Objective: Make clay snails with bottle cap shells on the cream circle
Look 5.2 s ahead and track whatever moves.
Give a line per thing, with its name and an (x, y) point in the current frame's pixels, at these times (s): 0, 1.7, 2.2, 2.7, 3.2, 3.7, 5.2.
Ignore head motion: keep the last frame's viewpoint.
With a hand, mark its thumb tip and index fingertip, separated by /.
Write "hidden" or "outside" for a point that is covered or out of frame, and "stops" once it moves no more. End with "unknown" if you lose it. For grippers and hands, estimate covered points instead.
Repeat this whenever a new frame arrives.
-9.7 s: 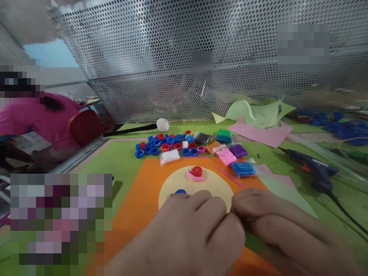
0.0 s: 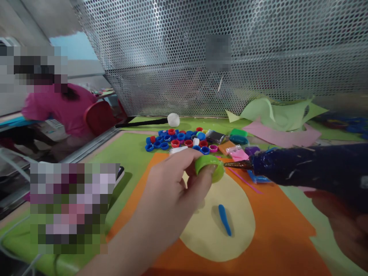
green bottle cap: (209, 168) (212, 169) (212, 169) (230, 184) (237, 187) (268, 238) (244, 189)
blue clay roll: (224, 219) (224, 219) (224, 219) (224, 219) (224, 219) (224, 219) (232, 227)
dark blue hot glue gun: hidden hidden outside (344, 169) (350, 177) stops
left hand: (206, 169)/(206, 180) (206, 167)/(209, 183) (214, 169)/(208, 181) (238, 191)/(229, 192) (245, 196)/(236, 196) (275, 253)/(285, 249) (227, 226)/(227, 215)

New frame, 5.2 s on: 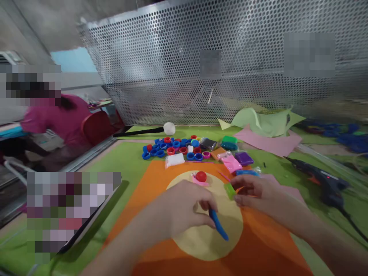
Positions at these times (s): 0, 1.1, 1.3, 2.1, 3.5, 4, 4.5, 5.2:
green bottle cap: (231, 191) (237, 197) (237, 198) (236, 206) (242, 204) (238, 200) (240, 199) (236, 202)
blue clay roll: (218, 224) (224, 206) (223, 205) (225, 209) (231, 201) (228, 197) (225, 196) (222, 202)
left hand: (215, 225)/(215, 215) (222, 214)/(219, 192) (222, 213)/(218, 192) (224, 204)/(227, 186) unknown
right hand: (230, 195)/(229, 189) (246, 209)/(241, 187) (245, 209)/(240, 188) (240, 222)/(238, 196) (241, 224)/(242, 189) (240, 218)/(237, 188) (244, 213)/(240, 191) (244, 214)/(237, 197)

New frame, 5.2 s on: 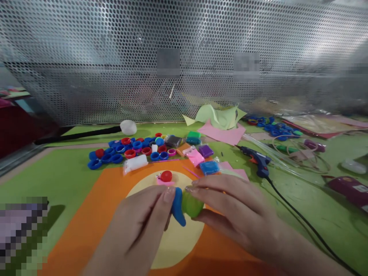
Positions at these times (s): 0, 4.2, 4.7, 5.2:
green bottle cap: (193, 202) (192, 190) (193, 186) (204, 180)
blue clay roll: (178, 207) (179, 192) (183, 189) (191, 183)
right hand: (200, 213)/(193, 197) (199, 197)/(188, 183) (202, 188)/(190, 179) (212, 186)/(200, 169)

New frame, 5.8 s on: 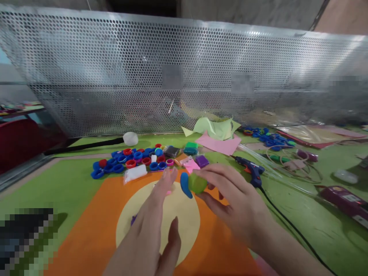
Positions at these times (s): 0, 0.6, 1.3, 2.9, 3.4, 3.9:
green bottle cap: (198, 182) (190, 189) (189, 191) (187, 193) (184, 197) (191, 187)
blue clay roll: (185, 185) (178, 192) (178, 193) (174, 196) (170, 198) (179, 189)
left hand: (170, 218)/(174, 175) (167, 206)/(169, 177) (167, 196)/(172, 181) unknown
right hand: (205, 189)/(196, 174) (200, 196)/(190, 183) (198, 197)/(188, 183) (185, 210)/(185, 185) (184, 211)/(184, 186) (193, 198)/(189, 177)

